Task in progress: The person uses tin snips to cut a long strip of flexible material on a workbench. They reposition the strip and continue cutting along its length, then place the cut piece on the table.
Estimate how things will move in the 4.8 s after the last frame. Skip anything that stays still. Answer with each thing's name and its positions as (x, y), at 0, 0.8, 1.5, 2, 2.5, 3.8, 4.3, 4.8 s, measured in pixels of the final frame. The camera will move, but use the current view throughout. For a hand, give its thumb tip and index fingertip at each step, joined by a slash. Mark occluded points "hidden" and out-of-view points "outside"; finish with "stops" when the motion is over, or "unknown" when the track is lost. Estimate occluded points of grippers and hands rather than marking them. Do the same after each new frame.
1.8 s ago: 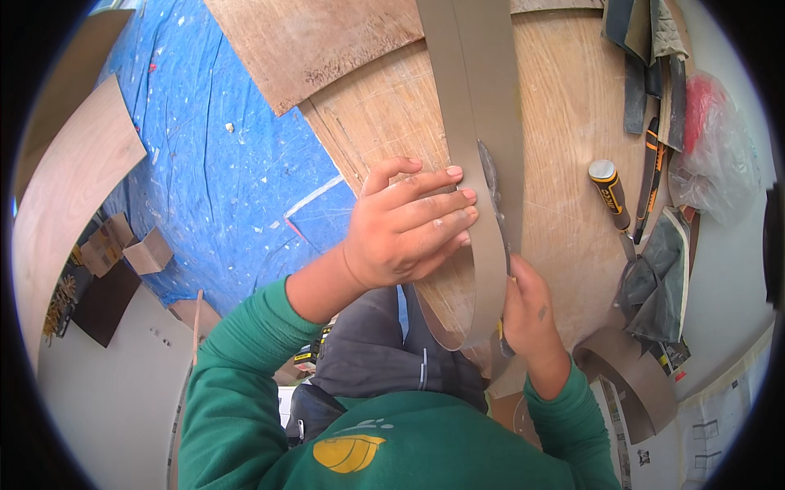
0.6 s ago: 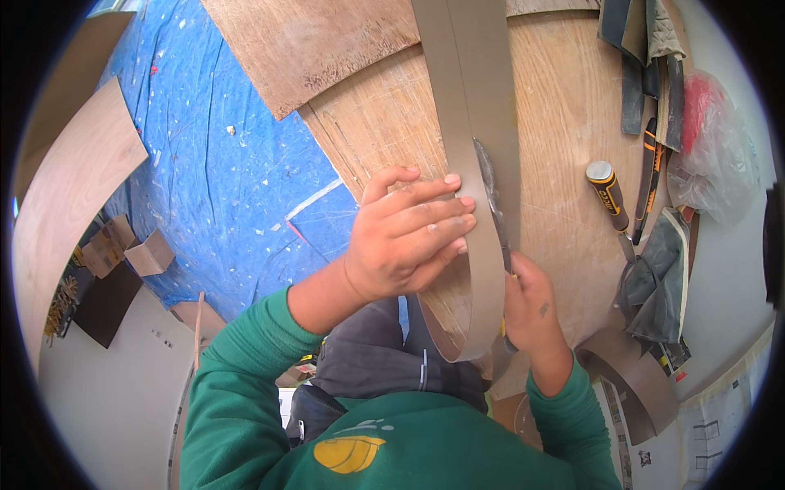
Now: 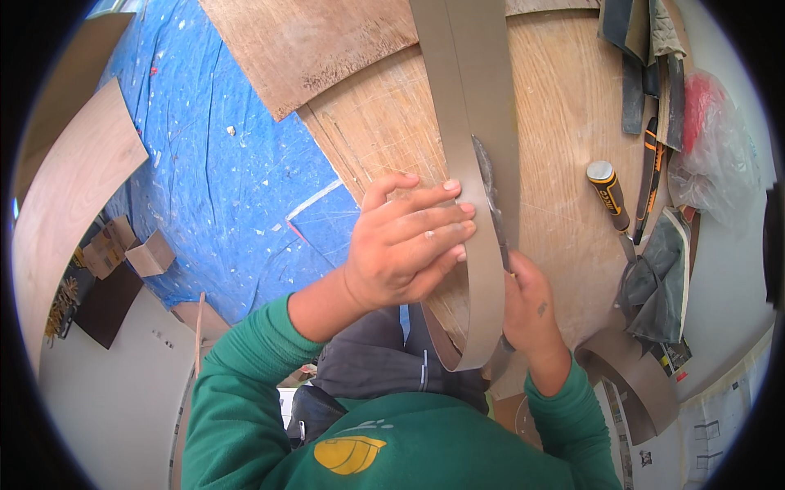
yellow and black tin snips: (503, 239) (502, 234) (503, 231) (502, 230) (503, 227) (502, 224) (518, 284) (522, 351)
left hand: (456, 247)/(466, 230) (452, 251)/(469, 236) (453, 260)/(471, 245) unknown
right hand: (488, 266)/(488, 276) (489, 259)/(487, 271) (487, 256)/(487, 269) (487, 253)/(486, 266) (489, 251)/(485, 259) (492, 248)/(492, 266) (509, 315)/(504, 316) (522, 367)/(508, 367)

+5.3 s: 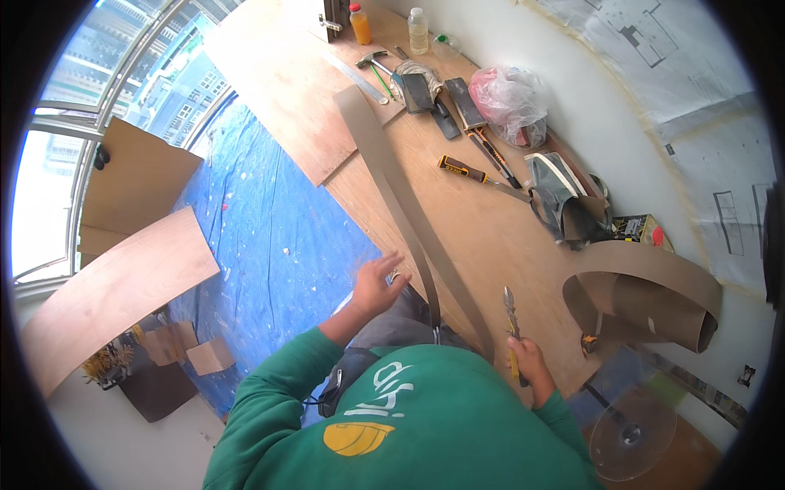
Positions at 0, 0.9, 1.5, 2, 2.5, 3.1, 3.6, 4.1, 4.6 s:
long taupe laminate strip: (417, 227) (417, 227) (417, 227) (417, 227) (417, 227) (438, 269) (449, 296) (484, 288) (479, 306)
right hand: (509, 339)/(510, 350) (514, 343)/(518, 356) (499, 338)/(524, 333) (495, 329)/(534, 314) (468, 392)/(473, 394) (469, 384)/(480, 379) (523, 407)/(536, 389) (539, 397)/(561, 376) (535, 420)/(539, 407)

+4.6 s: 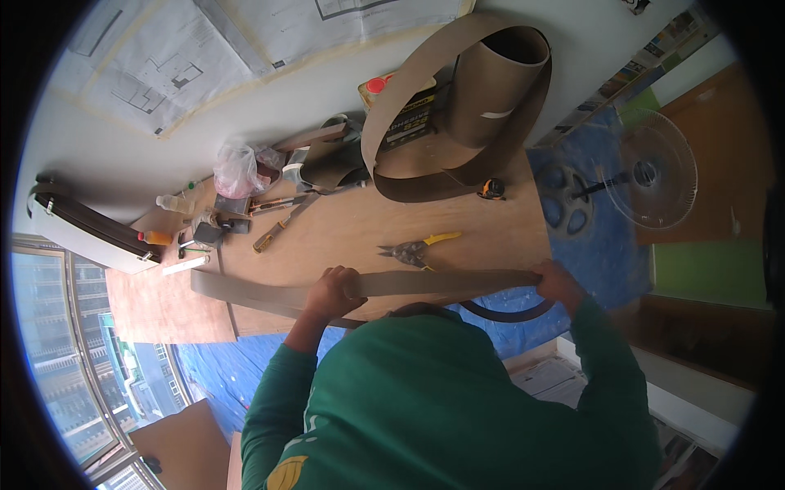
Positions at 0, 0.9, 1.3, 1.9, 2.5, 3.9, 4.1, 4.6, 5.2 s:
long taupe laminate strip: (380, 284) (369, 257) (339, 253) (293, 264) stops
left hand: (361, 297)/(357, 280) (344, 286)/(329, 259) (310, 331)/(298, 325) (313, 372)/(315, 372) (328, 368)/(332, 377) (343, 374)/(344, 380) (340, 373)/(341, 379) stops
right hand: (540, 284)/(529, 273) (491, 217)/(495, 184) (489, 229)/(497, 200) (468, 222)/(476, 224) (447, 242)/(449, 243) (463, 243)/(462, 246) (459, 240)/(460, 245) (444, 255)/(447, 253) (429, 260)/(423, 239)

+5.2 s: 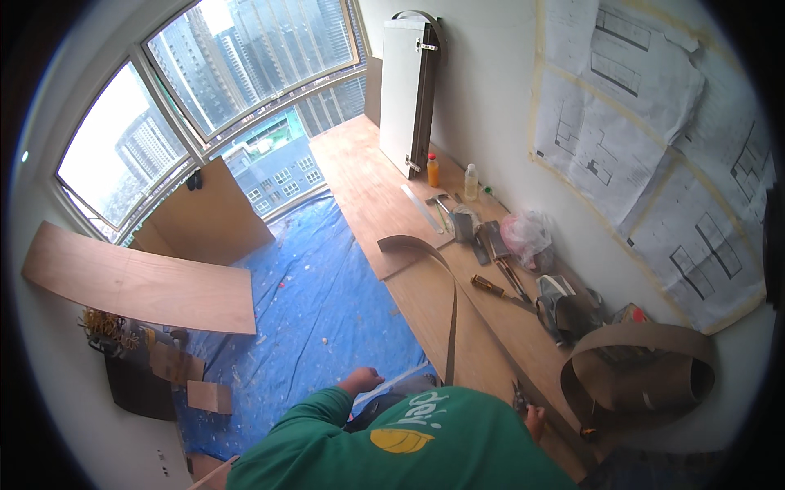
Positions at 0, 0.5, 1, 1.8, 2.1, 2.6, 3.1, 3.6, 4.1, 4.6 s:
yellow and black tin snips: (521, 402) (521, 402) (521, 402) (521, 402) (521, 402) (524, 407) (549, 374) (585, 266) (554, 303) (552, 313)
left hand: (384, 380)/(375, 379) (381, 379)/(372, 379) (380, 377)/(371, 377) (381, 377)/(372, 378) (381, 380)/(371, 380) (383, 379)/(374, 380) (438, 328)/(434, 330) (561, 381)/(563, 374) (549, 337)/(544, 338) (511, 344)/(507, 341)
right hand: (513, 421)/(528, 409) (510, 418)/(529, 405) (508, 424)/(533, 405) (510, 432)/(542, 412) (508, 430)/(540, 414) (517, 430)/(539, 417) (538, 415)/(534, 393) (562, 282)/(566, 268) (529, 315)/(535, 312) (523, 323)/(531, 318)

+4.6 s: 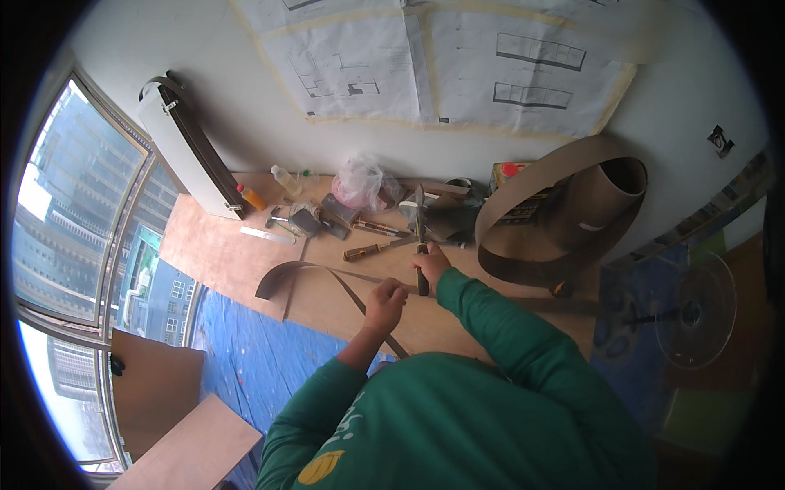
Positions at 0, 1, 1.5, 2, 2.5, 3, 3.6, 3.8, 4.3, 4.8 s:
yellow and black tin snips: (421, 236) (379, 286) (365, 264) (378, 256) (349, 271) (376, 254) (371, 296) (363, 292) (383, 283) (389, 279)
left hand: (409, 290)/(406, 289) (394, 285)/(402, 285) (381, 257)/(386, 260) (393, 270)/(389, 271) (362, 262)/(362, 270) (367, 240)/(383, 242) (380, 314)/(365, 311) (382, 303)/(366, 307) (405, 282)/(396, 283) (399, 296)/(377, 280)
right hand: (408, 262)/(415, 250) (387, 292)/(404, 296) (360, 347)/(370, 340) (354, 312)/(360, 305) (362, 340)/(368, 339) (366, 343)/(359, 337) (350, 334)/(357, 340) (384, 323)/(388, 334) (392, 330)/(388, 282) (395, 308)/(393, 297)

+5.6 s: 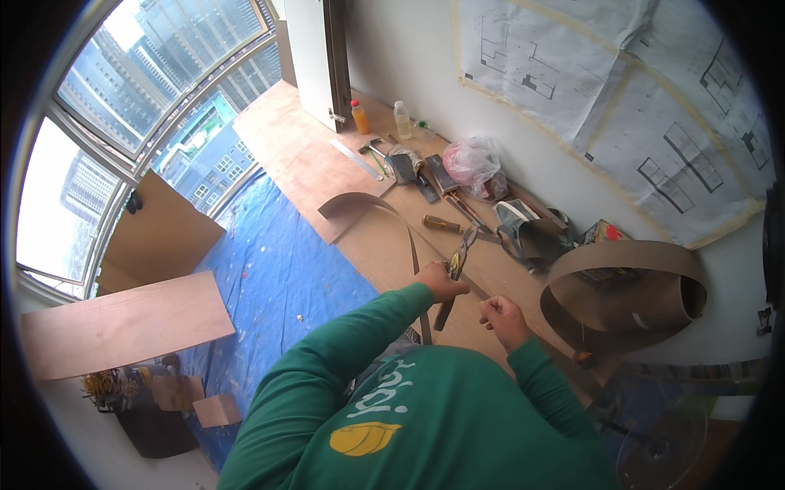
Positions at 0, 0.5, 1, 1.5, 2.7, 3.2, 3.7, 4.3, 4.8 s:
yellow and black tin snips: (455, 269) (491, 278) (510, 310) (516, 318) (445, 303) (442, 295) (438, 292) (446, 294) (454, 293)
long taupe laminate strip: (470, 284) (470, 284) (470, 284) (429, 243) (275, 197) (255, 192) (262, 195) (339, 214) (364, 215)
left hand: (469, 289)/(444, 282) (511, 303)/(488, 275) (447, 274)/(446, 276) (409, 210)/(405, 226) (373, 245)/(382, 241) (377, 244)/(386, 241) (377, 247)/(382, 251) (386, 248)/(390, 251) (400, 248)/(401, 246)
right hand: (478, 306)/(482, 305) (469, 322)/(480, 276) (490, 348)/(495, 316) (494, 348)/(506, 319) (447, 323)/(455, 307) (443, 320)/(450, 305) (437, 317)/(451, 306) (441, 313)/(455, 308) (450, 312)/(465, 311)

